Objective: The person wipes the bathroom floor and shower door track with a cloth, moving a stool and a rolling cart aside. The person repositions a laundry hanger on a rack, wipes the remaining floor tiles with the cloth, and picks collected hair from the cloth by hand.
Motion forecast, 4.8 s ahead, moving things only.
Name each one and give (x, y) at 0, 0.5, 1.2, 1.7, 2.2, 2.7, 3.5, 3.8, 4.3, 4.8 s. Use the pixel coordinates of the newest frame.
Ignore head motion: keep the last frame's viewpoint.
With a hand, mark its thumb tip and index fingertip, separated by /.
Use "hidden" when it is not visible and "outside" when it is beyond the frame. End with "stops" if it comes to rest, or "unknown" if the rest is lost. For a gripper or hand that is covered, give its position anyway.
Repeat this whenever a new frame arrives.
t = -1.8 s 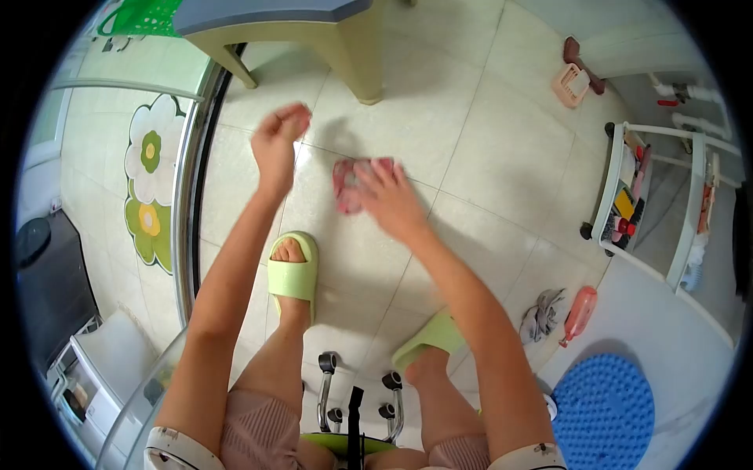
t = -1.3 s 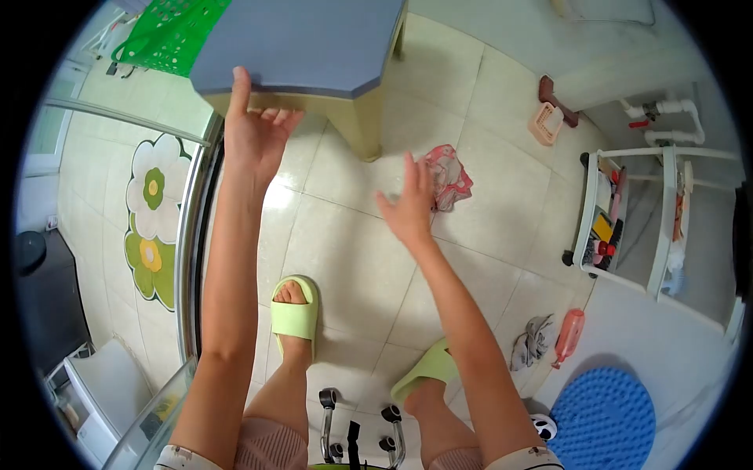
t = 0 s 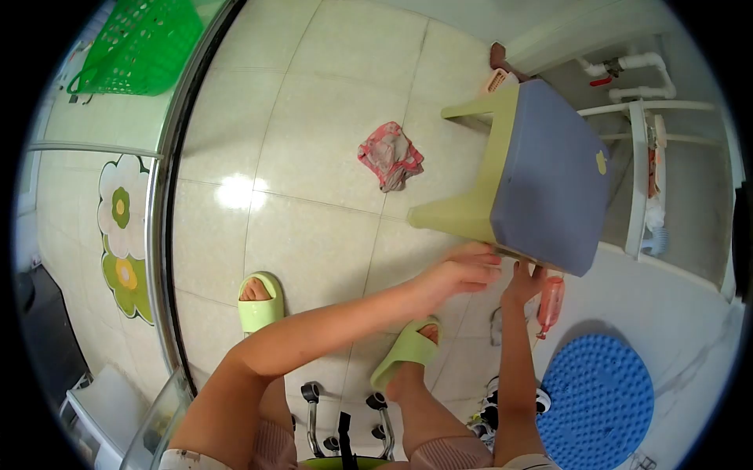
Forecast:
pink and grey cloth: (391, 156) (391, 156) (260, 151) (229, 169) (338, 122) (259, 109) (308, 68) (221, 171) (342, 108) (257, 80)
blue-topped green plastic stool: (532, 179) (512, 157) stops
left hand: (489, 271)/(498, 250) (243, 207)/(213, 174) (222, 233)/(192, 188) stops
right hand: (525, 254)/(536, 250) (352, 204)/(361, 171) (263, 173)/(250, 159) (235, 192)/(216, 171) (331, 142)/(330, 116) (253, 126)/(246, 109) (301, 80)/(297, 66) (234, 183)/(219, 179) (336, 125)/(333, 106) (263, 88)/(257, 85)

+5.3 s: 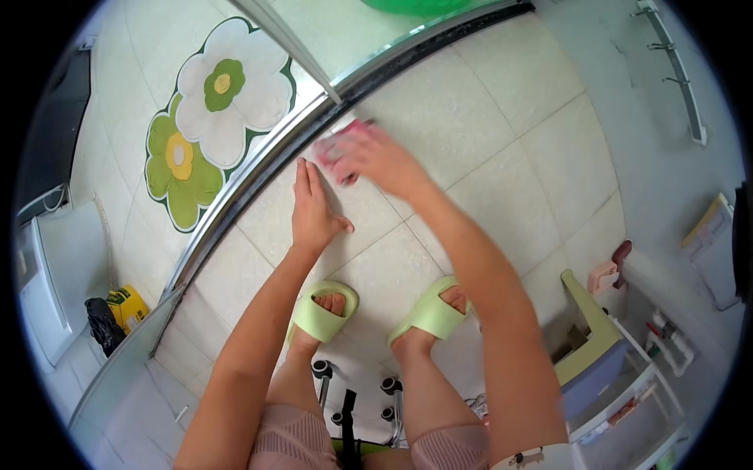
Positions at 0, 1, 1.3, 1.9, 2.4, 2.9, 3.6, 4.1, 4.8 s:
pink and grey cloth: (344, 147) (355, 96) (382, 83) (313, 141) (306, 146) (262, 188) (192, 277) (207, 256) (283, 176)
left hand: (347, 227)/(309, 164) (344, 227)/(317, 161) (344, 227)/(316, 160) (288, 231)/(286, 219) (242, 259)/(243, 251) (223, 279)/(224, 274) (216, 311)/(216, 307) (219, 299)/(219, 298) (216, 296)/(209, 289)
right hand: (356, 168)/(345, 169) (359, 110)/(342, 99) (372, 104)/(369, 77) (303, 147)/(303, 131) (296, 157)/(311, 142) (266, 200)/(256, 183) (202, 288)/(187, 277) (207, 269)/(202, 253) (283, 178)/(281, 163)

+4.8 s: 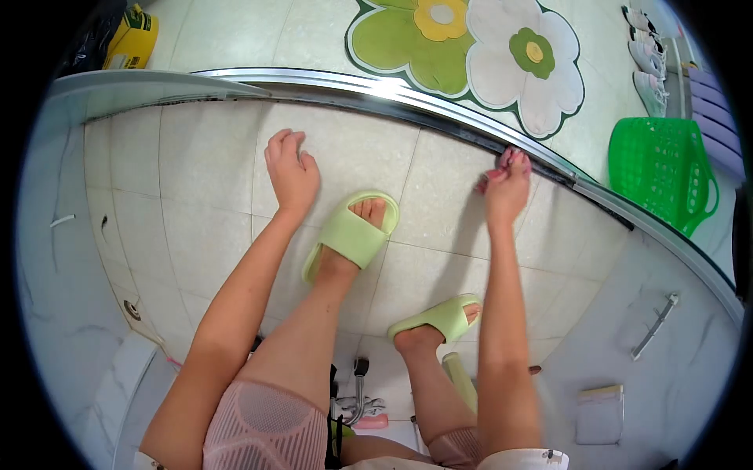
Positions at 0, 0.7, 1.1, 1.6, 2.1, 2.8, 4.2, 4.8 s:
pink and grey cloth: (506, 166) (338, 110) (539, 180) (487, 156) (518, 182) (569, 282) (617, 223) (607, 217)
left hand: (302, 152)/(300, 136) (305, 156)/(281, 132) (347, 158)/(341, 135) (386, 171)/(391, 150) (388, 182)/(393, 165) (450, 213)/(464, 196) (560, 232)/(573, 217) (559, 231)/(573, 216)
right hand: (506, 168)/(515, 159) (335, 128)/(336, 101) (539, 179)/(547, 168) (479, 173)/(486, 142) (503, 189)/(509, 175) (568, 280)/(569, 277) (615, 228)/(619, 220) (598, 222)/(602, 216)

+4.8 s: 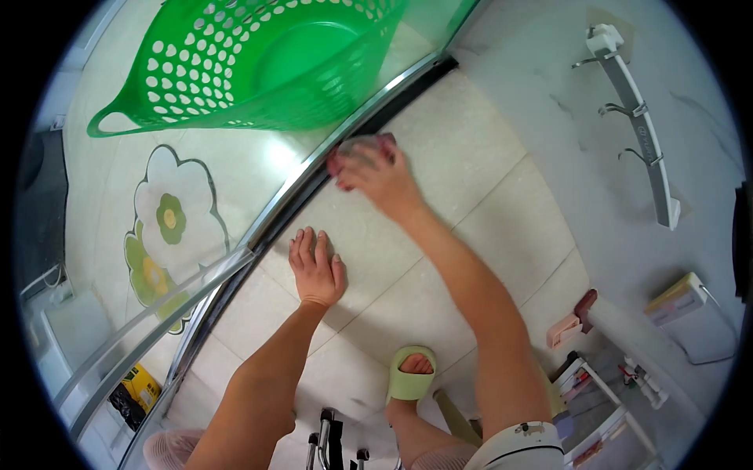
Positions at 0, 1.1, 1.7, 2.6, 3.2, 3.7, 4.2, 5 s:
pink and grey cloth: (359, 154) (423, 85) (430, 83) (363, 137) (432, 143) (383, 194) (486, 130) (496, 132)
right hand: (357, 180)/(345, 171) (428, 94)/(420, 86) (435, 88)/(431, 83) (365, 150)/(354, 142) (429, 167)/(421, 151) (382, 221)/(364, 209) (479, 141)/(481, 117) (492, 151)/(489, 136)

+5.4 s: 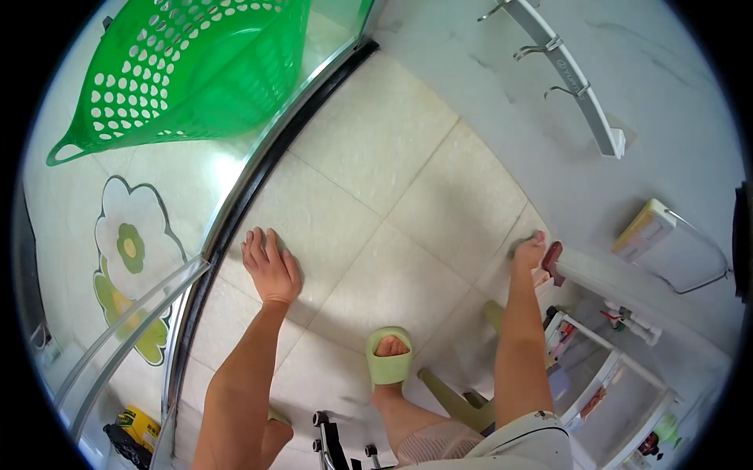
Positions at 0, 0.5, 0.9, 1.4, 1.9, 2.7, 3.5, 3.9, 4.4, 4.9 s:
pink and grey cloth: (535, 239) (469, 96) (473, 79) (554, 241) (459, 145) (414, 233) (388, 266) (491, 182) (417, 244) (417, 105)
right hand: (536, 236)/(543, 231) (479, 87)/(489, 98) (484, 69)/(490, 71) (555, 236)/(561, 235) (444, 161)/(446, 143) (407, 258)/(409, 238) (394, 287)/(385, 271) (481, 187)/(489, 172) (422, 259)/(411, 245) (386, 103)/(415, 89)

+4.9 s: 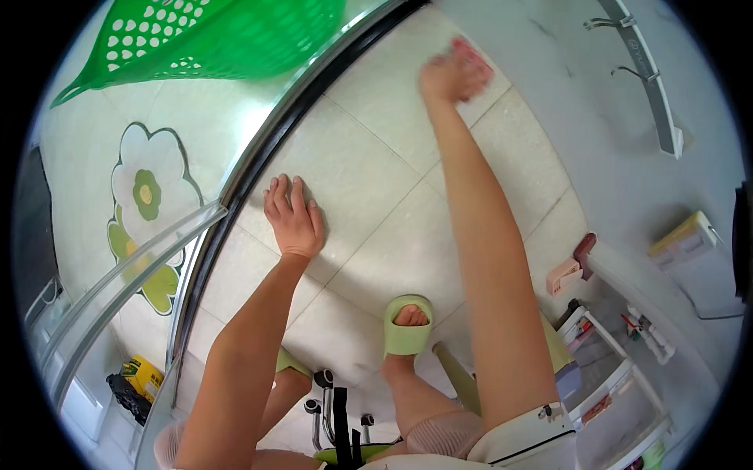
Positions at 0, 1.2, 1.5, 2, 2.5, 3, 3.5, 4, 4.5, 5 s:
pink and grey cloth: (468, 63) (373, 196) (486, 130) (396, 244) (546, 234) (426, 254) (426, 170) (321, 266) (442, 261) (276, 293)
left hand: (310, 204)/(297, 177) (310, 204)/(295, 178) (310, 204)/(295, 178) (309, 205)/(296, 179) (313, 202)/(300, 179) (312, 204)/(299, 180) (281, 310)/(274, 279) (276, 315)/(276, 285) (258, 322)/(260, 299) (269, 320)/(259, 300)
right hand: (435, 57)/(467, 47) (380, 216)/(360, 210) (485, 148)/(481, 123) (408, 259)/(385, 248) (535, 240)/(550, 227) (423, 271)/(419, 255) (412, 183)/(408, 156) (331, 285)/(310, 277) (405, 265)/(438, 253) (301, 313)/(299, 284)

